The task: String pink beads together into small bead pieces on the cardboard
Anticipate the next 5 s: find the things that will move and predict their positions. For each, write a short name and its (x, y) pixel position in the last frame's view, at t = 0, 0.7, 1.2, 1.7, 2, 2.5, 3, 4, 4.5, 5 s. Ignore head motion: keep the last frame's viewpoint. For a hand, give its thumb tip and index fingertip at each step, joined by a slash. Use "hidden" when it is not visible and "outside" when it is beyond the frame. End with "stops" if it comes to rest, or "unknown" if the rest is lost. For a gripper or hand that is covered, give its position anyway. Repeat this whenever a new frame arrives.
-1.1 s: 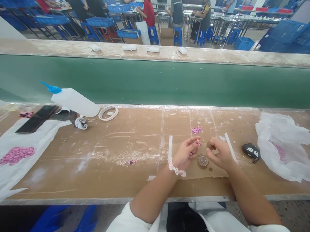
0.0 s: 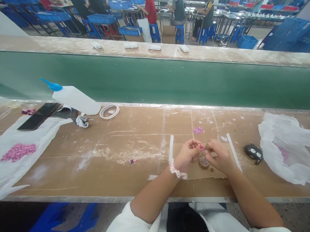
pink and purple bead pieces: (201, 147) (184, 147) hidden hidden hidden hidden hidden hidden hidden hidden
small pink and purple bead piece: (134, 161) (134, 161) (133, 161) (137, 162) (136, 162) (134, 163) (152, 150) (198, 145) (197, 145) (199, 149)
left hand: (204, 146)/(200, 146) (187, 139)/(188, 138) (131, 159)/(134, 159) (138, 163)/(140, 162) (136, 163)/(137, 164) (134, 164)/(131, 168) (157, 150)/(153, 154) (201, 145)/(197, 148) (199, 145)/(196, 149) (203, 149)/(200, 152)
right hand: (208, 150)/(208, 155) (209, 142)/(208, 141) (207, 139)/(206, 140) (203, 135)/(200, 135) (204, 135)/(202, 137) (205, 134)/(203, 137) (204, 134)/(203, 137) (203, 145)/(204, 150) (202, 148)/(200, 149) (205, 149)/(206, 155)

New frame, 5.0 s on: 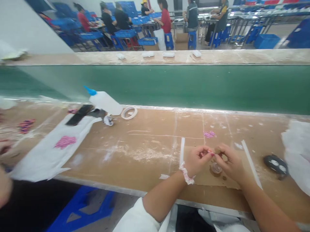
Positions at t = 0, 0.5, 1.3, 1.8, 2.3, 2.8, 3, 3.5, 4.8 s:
small pink and purple bead piece: (212, 153) (214, 151) (212, 149) (202, 139) (202, 141) (209, 147) (212, 152) (213, 154) hidden
thin glue applicator stick: hidden hidden (218, 149) (220, 161) (219, 157) (218, 152) (217, 154) (217, 156) hidden
left hand: (215, 153)/(212, 156) (220, 155)/(217, 150) (216, 151)/(214, 151) (205, 139)/(202, 142) (204, 139)/(204, 143) (212, 146)/(210, 150) (215, 149)/(212, 155) (216, 152)/(212, 157) (173, 105)/(176, 107)
right hand: (218, 153)/(219, 159) (218, 158)/(220, 158) (223, 156)/(225, 160) (224, 161)/(226, 164) (222, 164)/(225, 168) (224, 156)/(227, 161) (221, 155)/(224, 161) (220, 157)/(221, 162) unknown

